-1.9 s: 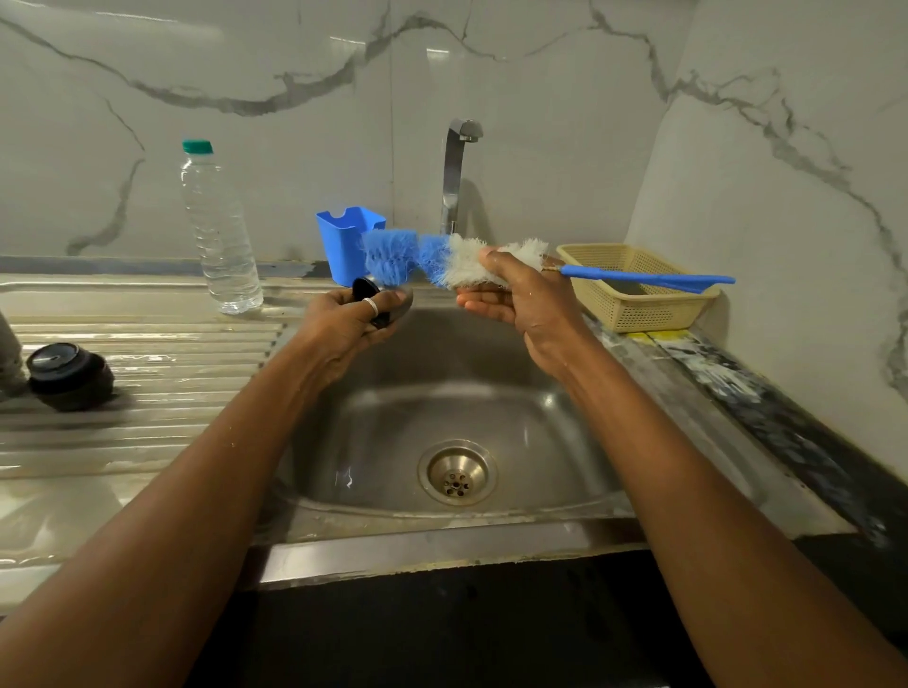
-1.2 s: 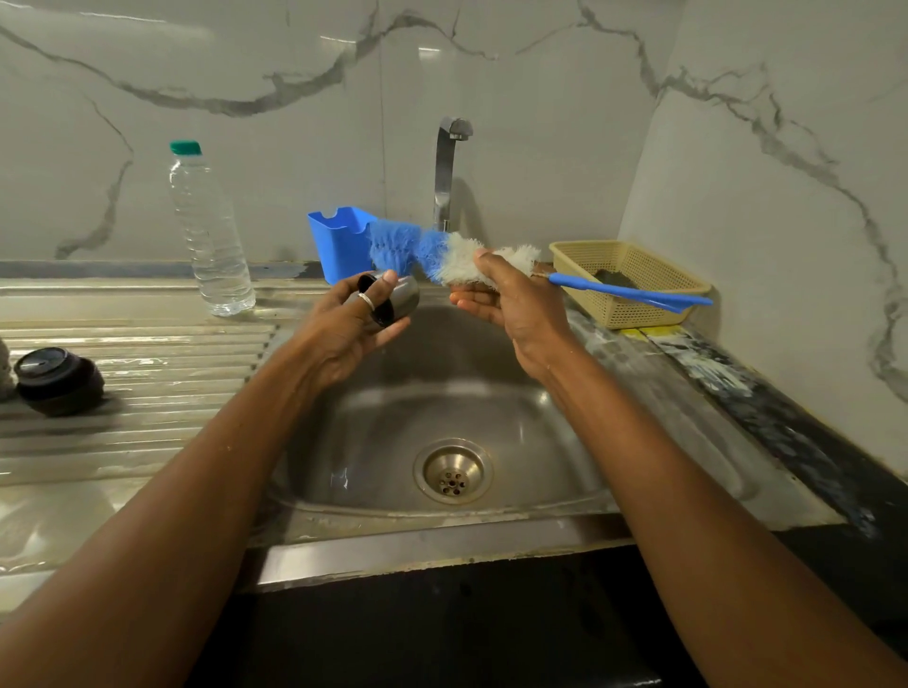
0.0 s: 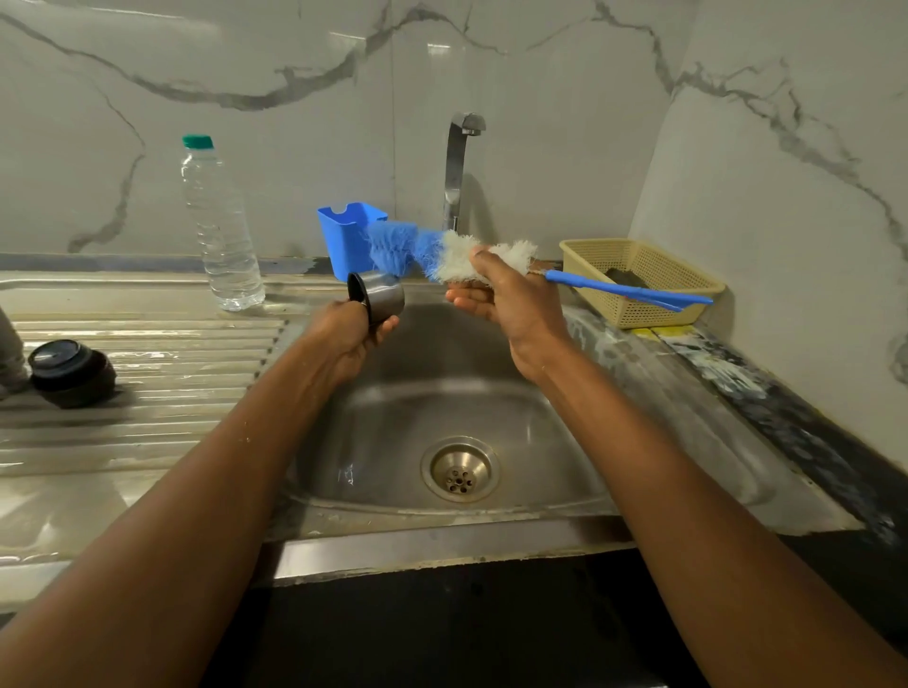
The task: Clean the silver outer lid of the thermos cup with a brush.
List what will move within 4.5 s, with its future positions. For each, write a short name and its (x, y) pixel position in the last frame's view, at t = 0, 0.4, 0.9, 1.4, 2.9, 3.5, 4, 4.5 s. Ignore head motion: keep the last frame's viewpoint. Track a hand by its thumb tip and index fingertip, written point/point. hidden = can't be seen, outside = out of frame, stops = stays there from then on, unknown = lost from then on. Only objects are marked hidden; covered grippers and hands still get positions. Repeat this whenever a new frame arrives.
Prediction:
blue and white bottle brush: (519, 262) (516, 265) (533, 265) (546, 262) stops
silver thermos lid with black rim: (377, 298) (379, 306) (398, 306) (391, 301) (396, 301) stops
left hand: (371, 315)/(380, 303) (378, 305)/(382, 283) (386, 320)/(402, 316) (379, 317)/(373, 284) (371, 329)/(398, 312) (379, 320)/(404, 315) (391, 306)/(407, 298) (378, 313)/(397, 315)
right hand: (474, 252)/(462, 260) (471, 256)/(458, 267) (488, 255)/(475, 268) (496, 258)/(486, 269) (495, 255)/(480, 264) stops

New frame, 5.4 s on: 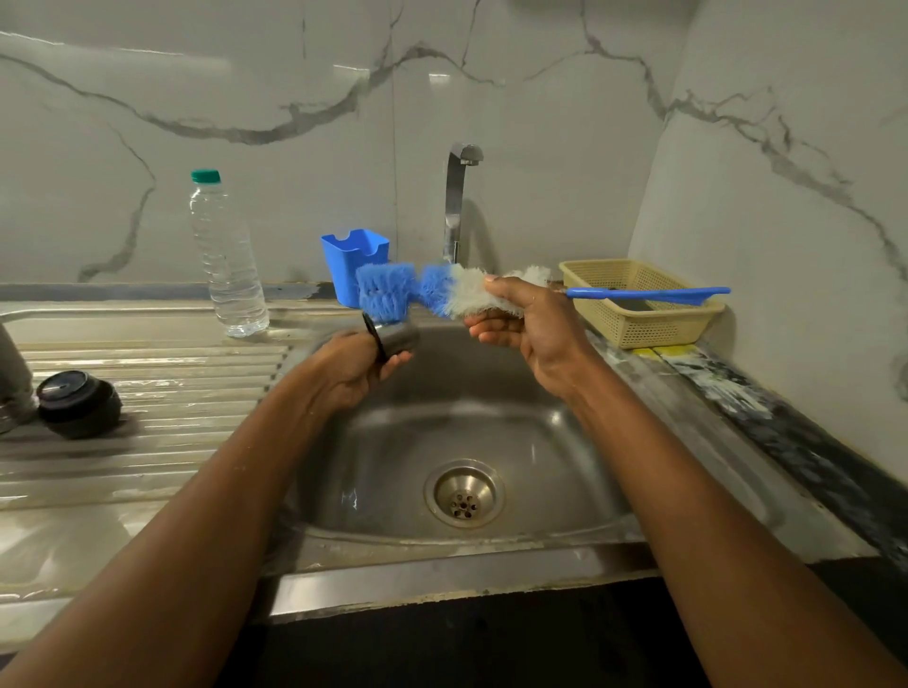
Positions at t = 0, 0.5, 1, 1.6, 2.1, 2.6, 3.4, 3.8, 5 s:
silver thermos lid with black rim: (392, 338) (394, 331) (389, 331) (371, 315) (379, 316) (382, 317) (363, 323) (352, 320) (362, 326)
left hand: (395, 335)/(407, 333) (392, 340)/(404, 339) (393, 334)/(397, 313) (383, 332)/(390, 326) (395, 309)/(393, 310) (365, 322)/(375, 314) (342, 312)/(379, 307) (333, 322)/(359, 312) (340, 322)/(367, 313)
right hand: (491, 282)/(476, 295) (493, 278)/(478, 291) (484, 280)/(471, 294) (503, 279)/(490, 296) (490, 274)/(475, 292) (502, 271)/(489, 289) (469, 284)/(454, 291) (472, 286)/(458, 296) (481, 287)/(468, 291)

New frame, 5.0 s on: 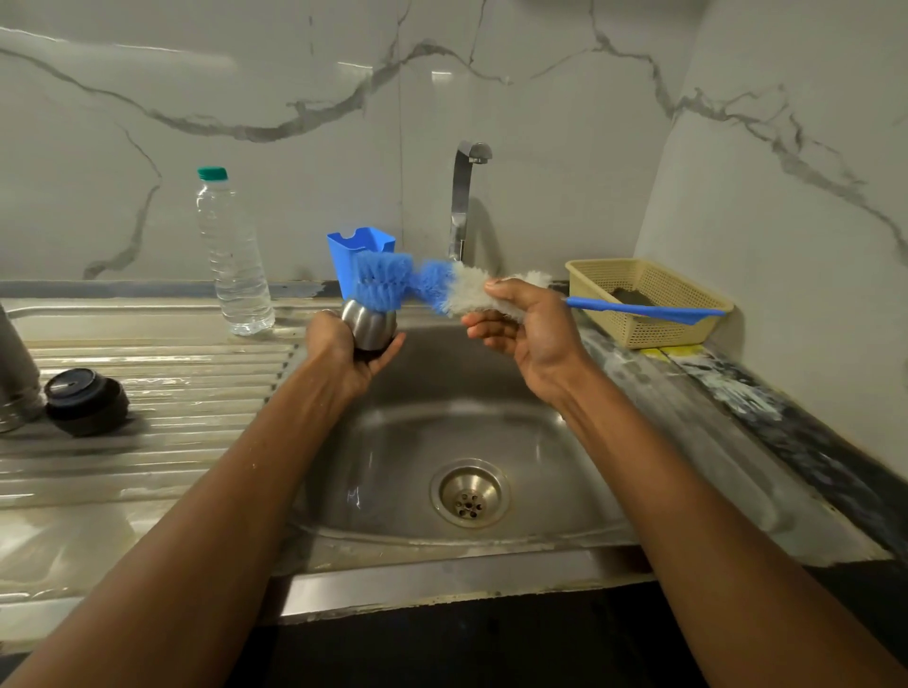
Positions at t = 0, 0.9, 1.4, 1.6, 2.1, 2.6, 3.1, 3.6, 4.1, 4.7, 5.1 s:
blue and white bottle brush: (532, 289) (531, 283) (539, 285) (538, 285) (544, 289) (521, 290) (535, 287) (528, 297) (513, 301) (517, 293) (513, 290)
silver thermos lid with black rim: (369, 325) (376, 330) (376, 328) (377, 323) (376, 323) (384, 323) (390, 332) (378, 322) (373, 320) (386, 322) (405, 339)
left hand: (347, 321)/(374, 312) (353, 319)/(379, 308) (354, 320)/(379, 312) (353, 319)/(379, 310) (354, 322)/(380, 313) (361, 315)/(387, 306) (365, 312)/(384, 308) (333, 303)/(348, 311) (329, 304)/(341, 311) (353, 286)/(379, 299) (399, 277)/(416, 311)
right hand: (490, 286)/(477, 290) (487, 280)/(480, 288) (494, 282)/(485, 291) (493, 280)/(484, 289) (498, 284)/(491, 290) (476, 282)/(468, 291) (487, 282)/(480, 291) (488, 304)/(481, 318) (473, 317)/(467, 330) (483, 307)/(481, 323) (487, 308)/(487, 326)

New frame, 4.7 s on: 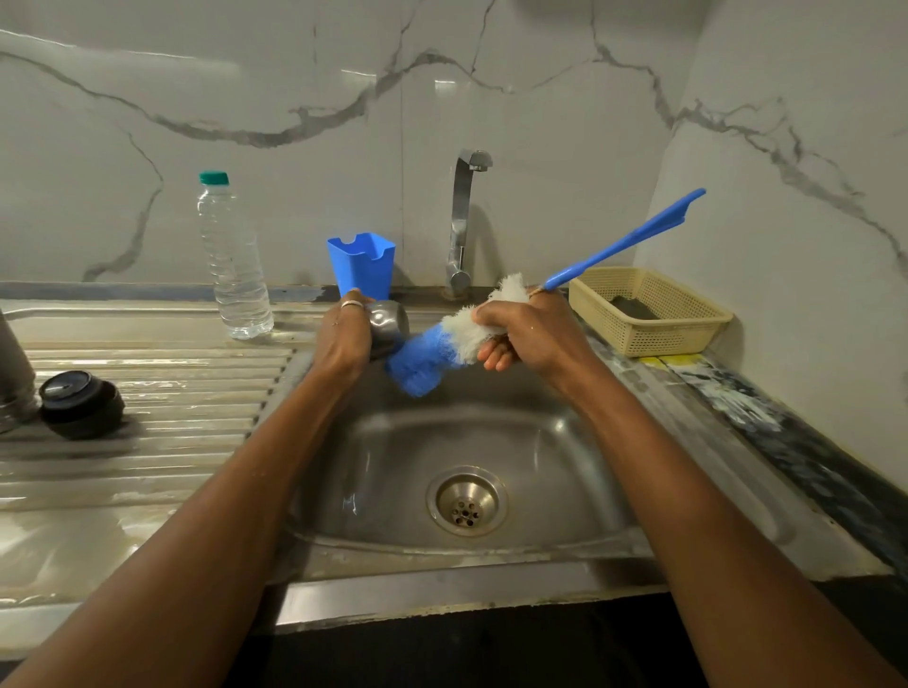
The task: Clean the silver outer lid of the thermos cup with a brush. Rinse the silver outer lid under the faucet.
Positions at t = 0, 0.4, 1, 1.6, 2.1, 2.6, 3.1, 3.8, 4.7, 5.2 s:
blue and white bottle brush: (516, 301) (512, 297) (507, 301) (542, 265) (435, 105) (390, 173) (388, 182) stops
silver thermos lid with black rim: (384, 328) (403, 345) (404, 343) (382, 347) (382, 340) (376, 339) (392, 343) (402, 347) (481, 311) (470, 332)
left hand: (353, 291)/(378, 304) (399, 283)/(415, 317) (398, 283)/(416, 316) (343, 296)/(376, 334) (336, 298)/(368, 331) (329, 300)/(366, 330) (350, 304)/(377, 334) (367, 308)/(387, 338) (466, 276)/(476, 306) (455, 299)/(474, 319)
right hand: (482, 314)/(479, 330) (486, 315)/(486, 333) (475, 322)/(477, 343) (501, 276)/(505, 288) (404, 117)/(408, 148) (368, 187)/(382, 194) (462, 250)/(470, 259) (455, 279)/(456, 279) (481, 281)/(470, 315) (478, 294)/(463, 343)

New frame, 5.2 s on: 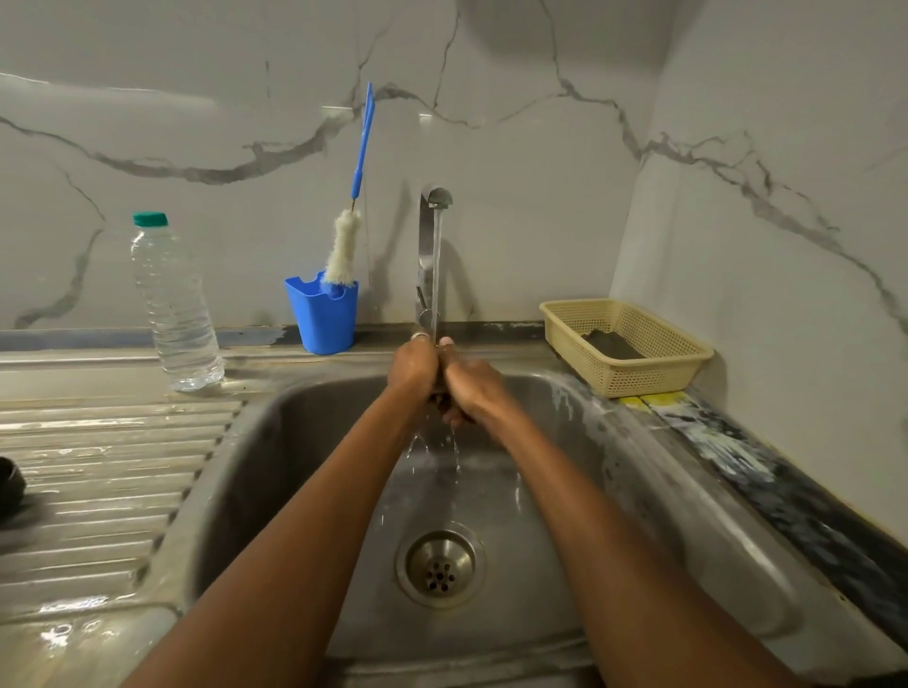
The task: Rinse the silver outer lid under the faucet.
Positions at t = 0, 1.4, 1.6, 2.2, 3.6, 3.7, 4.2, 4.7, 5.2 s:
silver thermos lid with black rim: (440, 376) (424, 356) (431, 365) (428, 379) (434, 376) (423, 371) (412, 374) (418, 362) (425, 406)
left hand: (422, 340)/(444, 361) (411, 337)/(437, 353) (406, 329)/(435, 371) (407, 339)/(440, 374) (417, 341)/(423, 362) (399, 346)/(420, 375) (399, 362)/(429, 381) (407, 352)/(431, 369) (382, 353)/(398, 387)
right hand: (446, 336)/(432, 388) (413, 343)/(426, 332) (432, 351)/(437, 335) (442, 357)/(444, 374) (437, 349)/(418, 364) (430, 353)/(417, 368) (416, 357)/(406, 376) (406, 369)/(415, 389) (423, 429)/(428, 432)

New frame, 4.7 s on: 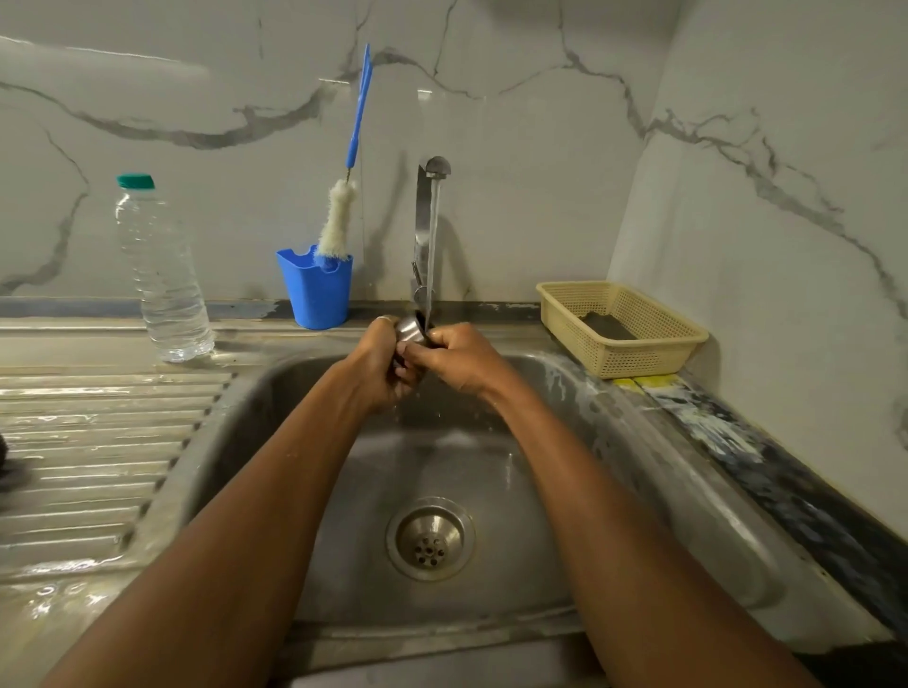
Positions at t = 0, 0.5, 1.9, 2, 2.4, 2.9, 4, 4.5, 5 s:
silver thermos lid with black rim: (411, 338) (418, 382) (427, 362) (426, 367) (440, 405) (357, 411) (96, 422) (86, 427) (74, 456)
left hand: (401, 327)/(425, 345) (376, 329)/(391, 364) (410, 322)/(429, 362) (405, 342)/(430, 374) (394, 414)/(414, 410) (337, 442)/(345, 367) (46, 478)/(67, 407) (42, 477)/(51, 387) (67, 438)/(74, 351)
right hand: (400, 344)/(408, 365) (416, 405)/(421, 408) (414, 355)/(422, 349) (423, 353)/(419, 355) (415, 398)/(424, 395) (321, 411)/(368, 383) (32, 445)/(124, 408) (12, 443)/(140, 390) (40, 414)/(117, 410)

